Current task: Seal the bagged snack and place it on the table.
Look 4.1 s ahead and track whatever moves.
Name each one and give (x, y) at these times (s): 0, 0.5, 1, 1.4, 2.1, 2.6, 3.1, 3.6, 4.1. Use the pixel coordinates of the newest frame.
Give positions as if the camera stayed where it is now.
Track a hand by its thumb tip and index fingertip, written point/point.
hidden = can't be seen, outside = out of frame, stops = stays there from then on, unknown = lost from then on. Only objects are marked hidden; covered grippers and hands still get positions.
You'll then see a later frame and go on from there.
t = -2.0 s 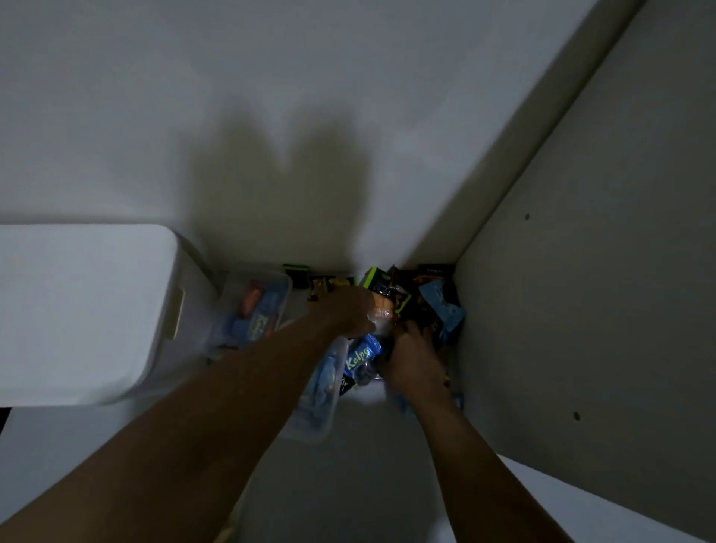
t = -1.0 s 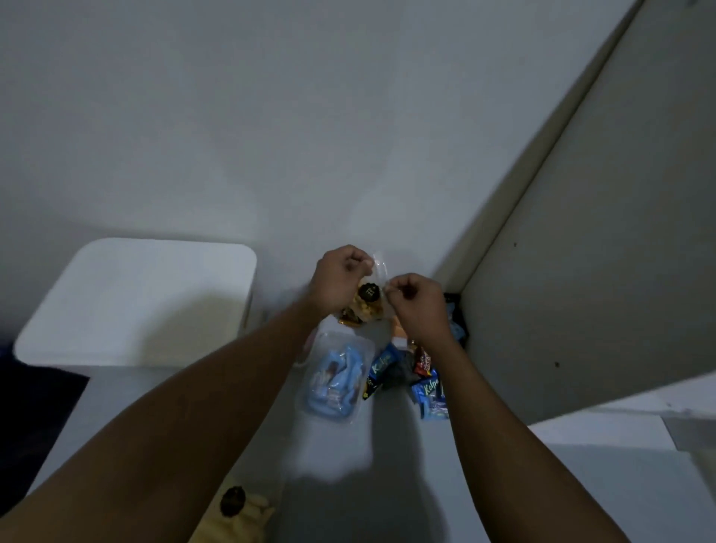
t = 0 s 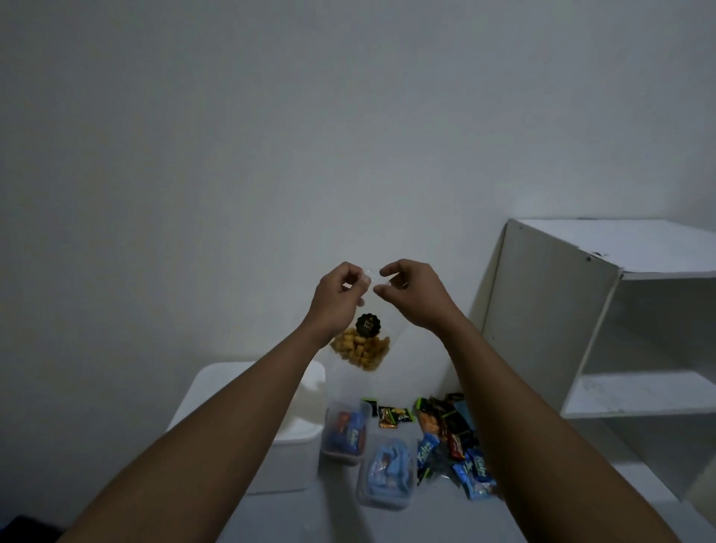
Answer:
clear bag of golden snacks: (366, 329) (357, 328) (344, 325) (346, 325) (350, 341) (361, 325) (359, 322) (347, 344) (344, 335)
left hand: (365, 275)/(366, 281) (360, 276)/(363, 282) (344, 272)/(348, 277) (356, 277)/(355, 280) (364, 293)/(362, 268) (346, 292)/(349, 286) (337, 287)/(334, 295) (356, 294)/(343, 305) (348, 286)/(348, 292)
right hand: (375, 285)/(382, 279) (366, 281)/(369, 289) (365, 278)/(366, 286) (372, 279)/(372, 288) (367, 291)/(359, 296) (377, 281)/(372, 287) (382, 279)/(378, 287) (350, 296)/(356, 297) (356, 289)/(362, 304)

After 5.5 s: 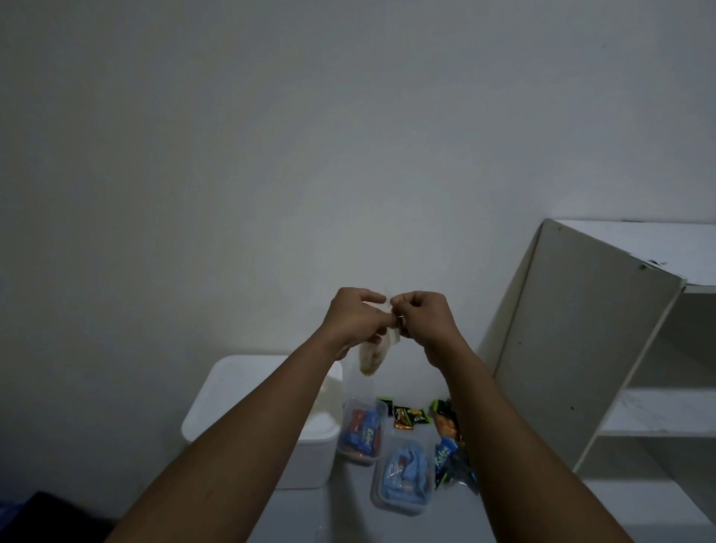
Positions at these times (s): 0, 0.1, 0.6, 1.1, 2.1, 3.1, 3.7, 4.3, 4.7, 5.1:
clear bag of golden snacks: (377, 345) (377, 340) (387, 341) (384, 340) (380, 354) outside outside outside stops
left hand: (397, 322)/(385, 303) (387, 323)/(384, 313) (384, 314)/(386, 317) (379, 310)/(382, 311) (373, 333)/(371, 303) outside/(400, 515) outside outside/(417, 521) (450, 447)/(438, 424) (468, 466)/(458, 442)
right hand: (399, 302)/(391, 308) (402, 304)/(392, 308) (393, 314)/(390, 308) (390, 315)/(380, 310) (393, 309)/(383, 317) outside/(434, 512) outside outside/(449, 506) (465, 443)/(467, 433) (464, 466)/(461, 461)

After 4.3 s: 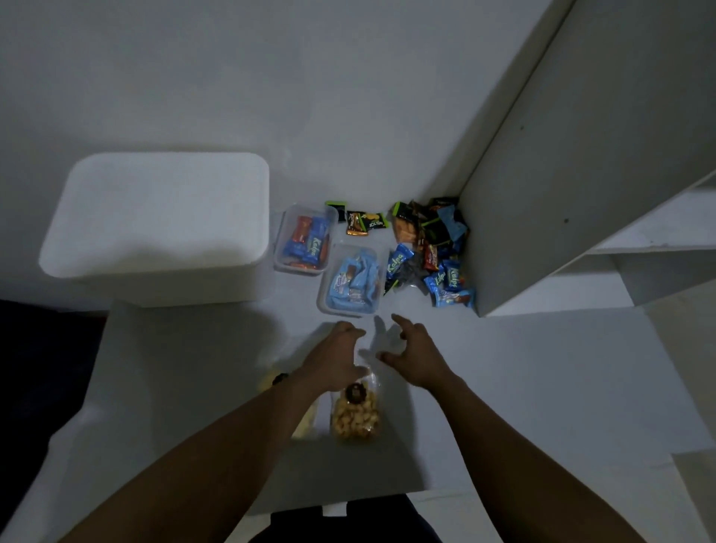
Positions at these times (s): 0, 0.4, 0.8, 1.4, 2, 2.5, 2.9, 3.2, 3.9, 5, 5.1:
clear bag of dark snacks: (412, 277) (412, 277) (412, 277) (415, 262) (417, 245) (417, 232) (419, 195) (401, 175) (352, 110) (309, 96) (304, 91)
left hand: (370, 371)/(362, 328) (405, 260)/(395, 235) (423, 274)/(416, 249) (412, 253)/(415, 245) (408, 241)/(410, 227) (409, 235)/(409, 220) (401, 190)/(389, 167) (401, 110)/(399, 100) outside outside outside
right hand: (376, 356)/(395, 315) (422, 256)/(427, 243) (419, 272)/(416, 266) (440, 247)/(449, 262) (447, 233)/(437, 244) (448, 223)/(445, 226) (434, 166)/(444, 153) (431, 127)/(429, 117) outside outside outside

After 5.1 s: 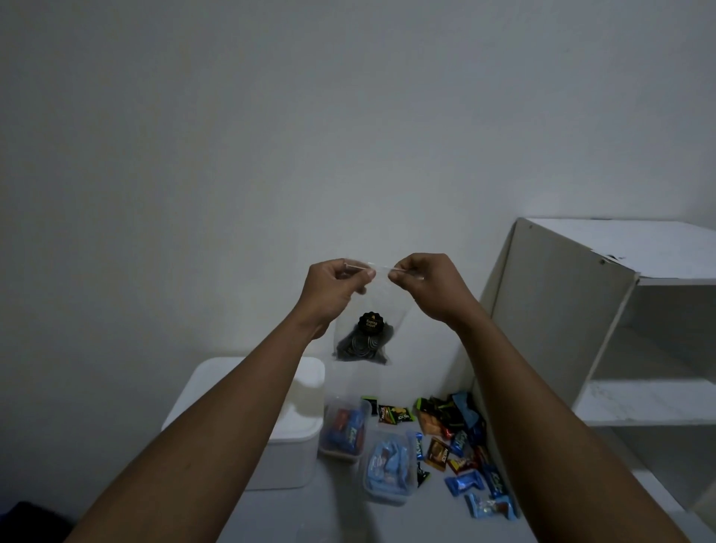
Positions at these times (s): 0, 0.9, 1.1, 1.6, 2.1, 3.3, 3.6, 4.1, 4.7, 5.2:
clear bag of dark snacks: (368, 321) (373, 318) (364, 326) (374, 332) (362, 337) (379, 371) (376, 365) (373, 361) (369, 357) (371, 368)
left hand: (373, 271)/(371, 271) (359, 259)/(363, 263) (366, 265)/(370, 271) (374, 274)/(379, 281) (361, 280)/(366, 285) (386, 305)/(384, 313) (374, 317)/(376, 320) (375, 344)/(379, 336) (371, 339)/(372, 332) (364, 327)/(368, 329)
right hand: (392, 272)/(393, 278) (413, 275)/(412, 280) (392, 276)/(397, 267) (378, 275)/(383, 280) (373, 285)/(379, 297) (389, 320)/(384, 330) (383, 326)/(377, 335) (387, 327)/(379, 331) (377, 352)/(371, 330) (378, 334)/(371, 346)

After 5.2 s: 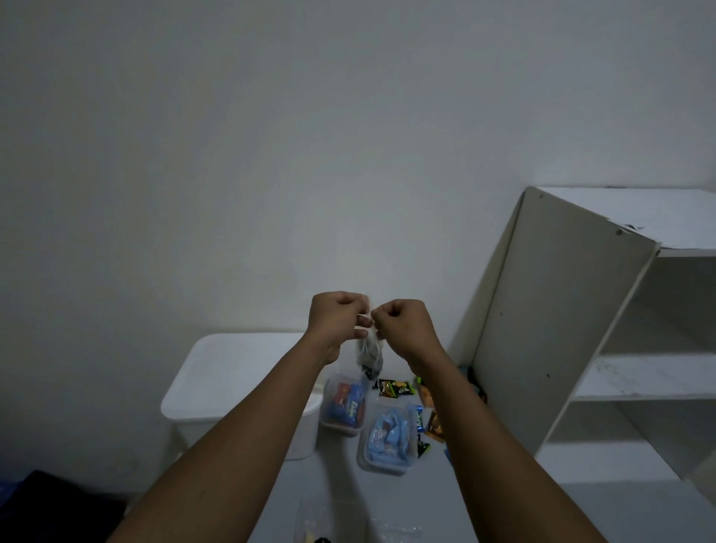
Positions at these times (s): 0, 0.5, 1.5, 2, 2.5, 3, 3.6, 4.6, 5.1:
clear bag of dark snacks: (370, 346) (365, 348) (388, 364) (450, 493) outside outside outside stops
left hand: (364, 303)/(368, 305) (368, 308)/(371, 310) (382, 313)/(369, 309) (446, 520)/(428, 465) outside (470, 531)/(448, 496) (442, 402)/(433, 396) (432, 403)/(430, 398) (434, 393)/(428, 385)
right hand: (378, 310)/(371, 323) (379, 308)/(372, 318) (400, 366)/(402, 350) (458, 490)/(470, 457) outside/(482, 537) (473, 518)/(473, 496) (444, 410)/(439, 413) (441, 392)/(440, 382) (441, 383)/(440, 382)

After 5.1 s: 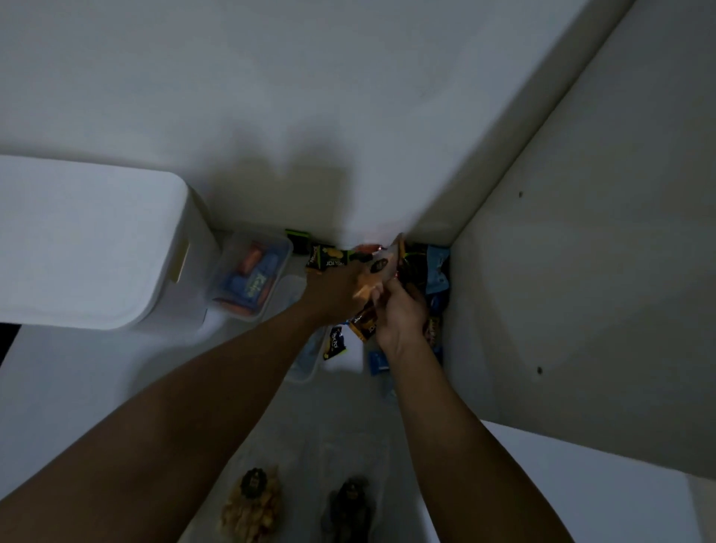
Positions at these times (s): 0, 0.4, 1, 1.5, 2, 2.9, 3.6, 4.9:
clear bag of orange snacks: (377, 274) (368, 282) (327, 344) (151, 409) (2, 478) outside outside (43, 457)
left hand: (367, 292)/(366, 275) (356, 316)/(355, 294) (280, 313)/(283, 291) outside unknown
right hand: (382, 279)/(383, 276) (376, 292)/(389, 273) (387, 325)/(401, 283) (38, 428)/(80, 350) unknown

